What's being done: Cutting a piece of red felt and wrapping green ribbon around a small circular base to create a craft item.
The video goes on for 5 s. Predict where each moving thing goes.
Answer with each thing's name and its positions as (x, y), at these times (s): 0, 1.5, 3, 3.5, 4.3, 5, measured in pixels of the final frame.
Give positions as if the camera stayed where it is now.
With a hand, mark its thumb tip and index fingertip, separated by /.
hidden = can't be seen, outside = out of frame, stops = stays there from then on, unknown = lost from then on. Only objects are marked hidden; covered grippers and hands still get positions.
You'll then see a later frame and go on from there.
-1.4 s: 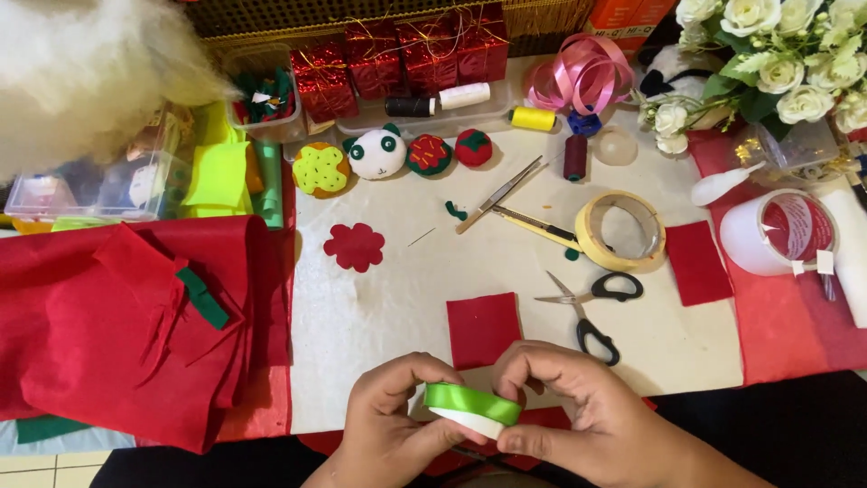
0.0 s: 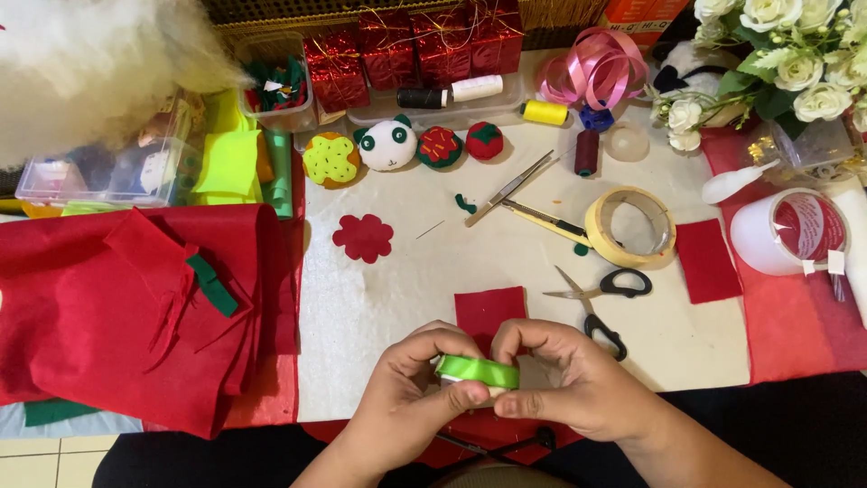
green ribbon spool: (477, 375) (474, 352) (491, 357) (503, 363) (500, 351) (494, 351)
left hand: (488, 387)/(480, 365) (458, 340)/(467, 330) (484, 371)/(477, 355) (497, 383)/(484, 361) (494, 375)/(490, 340) (486, 351)/(477, 327)
right hand: (492, 404)/(510, 383) (491, 388)/(506, 334) (497, 381)/(502, 358) (501, 390)/(511, 372) (499, 375)/(501, 347) (494, 364)/(503, 350)

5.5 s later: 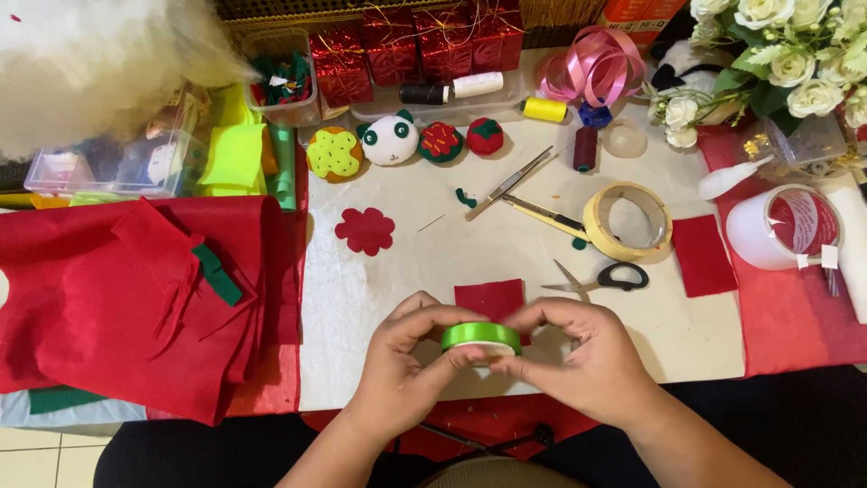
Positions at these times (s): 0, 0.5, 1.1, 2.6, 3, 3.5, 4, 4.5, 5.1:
green ribbon spool: (481, 340) (505, 313) (496, 313) (489, 312) (538, 292) (550, 268) (562, 265) (489, 317) (487, 312)
left hand: (480, 348)/(482, 321) (480, 389)/(438, 249) (484, 354)/(456, 259) (466, 347)/(456, 261) (458, 315)/(443, 268) (466, 344)/(493, 291) (526, 363)/(521, 289) (468, 342)/(457, 287) (488, 335)/(477, 285)
right hand: (494, 365)/(497, 340) (530, 323)/(531, 311) (495, 350)/(503, 279) (510, 349)/(509, 269) (544, 336)/(558, 247) (549, 306)/(571, 230) (557, 305)/(601, 224) (491, 353)/(501, 279) (502, 343)/(495, 297)

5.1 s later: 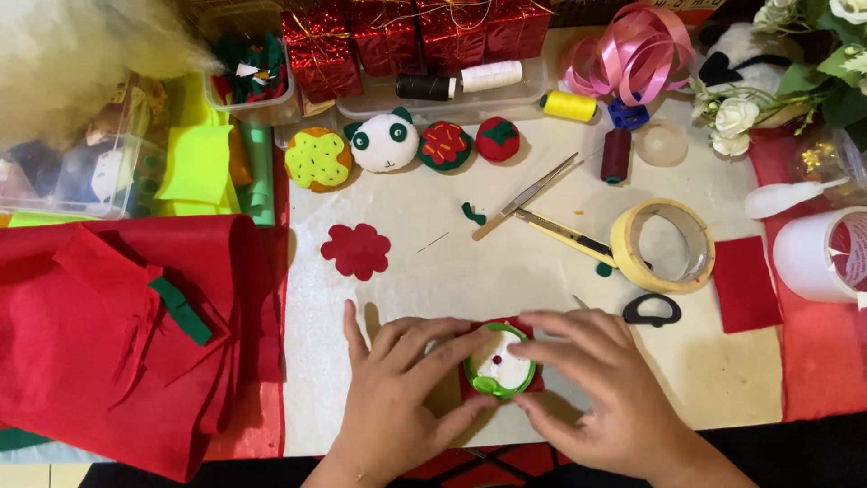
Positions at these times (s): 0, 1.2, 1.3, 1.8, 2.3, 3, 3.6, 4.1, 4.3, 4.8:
red felt square: (470, 375) (470, 375) (470, 375) (470, 375) (470, 375) (470, 375) (470, 375) (470, 375) (470, 375) (498, 361)
left hand: (501, 394)/(489, 336) (453, 375)/(441, 311) (452, 375)/(437, 314) (467, 401)/(484, 348) (539, 466)/(528, 364) (541, 478)/(537, 363) (543, 487)/(538, 365) (488, 391)/(482, 335) (493, 373)/(437, 307) (486, 376)/(462, 334)
right hand: (515, 397)/(509, 348) (533, 390)/(540, 320) (534, 394)/(541, 318) (520, 394)/(527, 324) (530, 392)/(528, 327) (645, 279)/(647, 260) (731, 302)/(730, 288) (516, 371)/(527, 313) (510, 368)/(520, 317) (509, 370)/(511, 316)

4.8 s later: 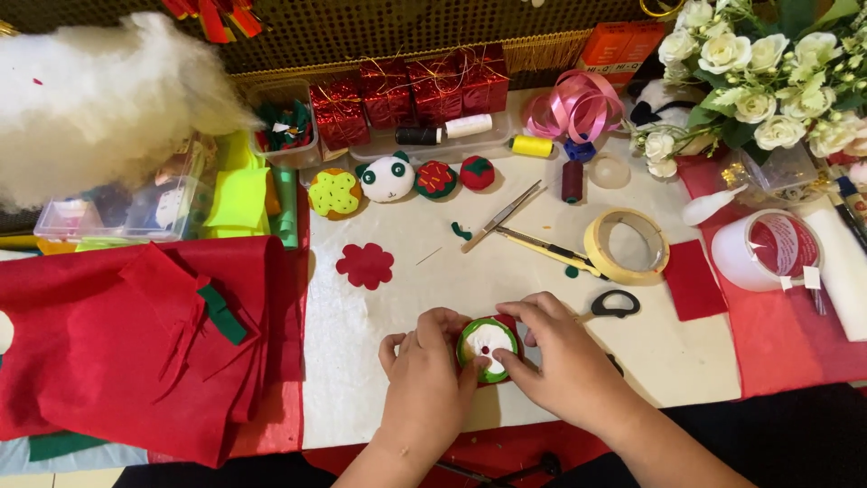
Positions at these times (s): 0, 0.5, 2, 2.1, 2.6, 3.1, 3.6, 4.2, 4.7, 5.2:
green ribbon spool: (486, 350) (490, 352) (545, 478) outside outside outside outside outside outside outside
red felt square: (488, 346) (490, 345) outside outside outside outside outside outside outside outside
black-handled scissors: (604, 312) (604, 312) (604, 312) (604, 312) (604, 312) (604, 312) (604, 312) (586, 324) outside outside
left hand: (479, 363)/(457, 326) (483, 364)/(447, 299) outside/(565, 470) outside outside outside outside outside outside outside
right hand: (497, 353)/(496, 309) (502, 357)/(491, 316) outside/(670, 376) outside/(687, 399) outside/(694, 446) outside/(669, 477) (576, 360)/(599, 302) (593, 359)/(614, 324) outside outside

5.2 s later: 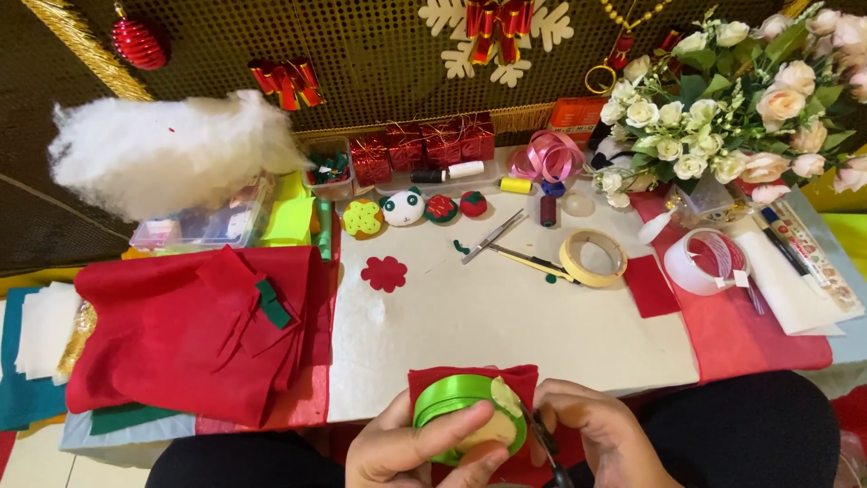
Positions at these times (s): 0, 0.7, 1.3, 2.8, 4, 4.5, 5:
green ribbon spool: (470, 420) (474, 432) (481, 440) (498, 477) outside outside outside
red felt square: (478, 403) (481, 412) (489, 410) (504, 437) (506, 453) (515, 464) (523, 468)
black-handled scissors: (545, 436) (558, 462) (574, 484) outside outside outside outside
left hand: (510, 456)/(490, 403) (511, 483)/(495, 418) outside/(508, 430) (572, 471)/(568, 379) (627, 486)/(632, 385) outside/(662, 410) outside/(701, 417)
right hand: (563, 475)/(554, 453) outside/(569, 474) (559, 481)/(581, 466) outside/(597, 474) outside/(628, 469) outside/(641, 469) outside/(659, 476)

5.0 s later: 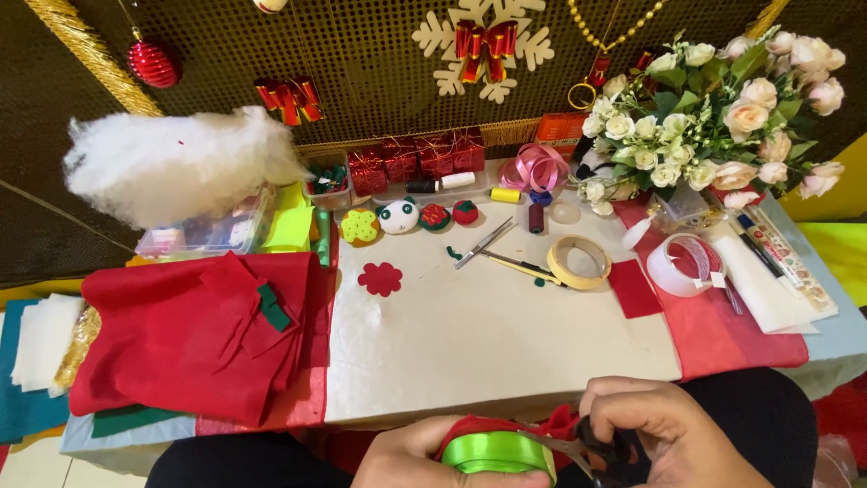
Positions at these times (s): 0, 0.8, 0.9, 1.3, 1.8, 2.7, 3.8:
green ribbon spool: (499, 462) (508, 444) (510, 432) (535, 411) (523, 392) (538, 442) (497, 434)
red felt square: (494, 426) (496, 403) (498, 388) (523, 363) (511, 351) (531, 402) (489, 394)
black-handled scissors: (588, 454) (639, 414) (627, 417) (680, 404) (674, 422) (615, 423) (581, 444)
left hand: (632, 459)/(642, 376) outside/(554, 456) (529, 473)/(554, 441) outside/(525, 442) outside/(528, 381) (585, 483)/(565, 444) outside/(523, 435)
right hand: outside/(633, 459) (613, 369)/(604, 391) outside/(600, 393) (564, 438)/(628, 370) (547, 429)/(627, 383) (596, 387)/(572, 401) (545, 487)/(605, 455)

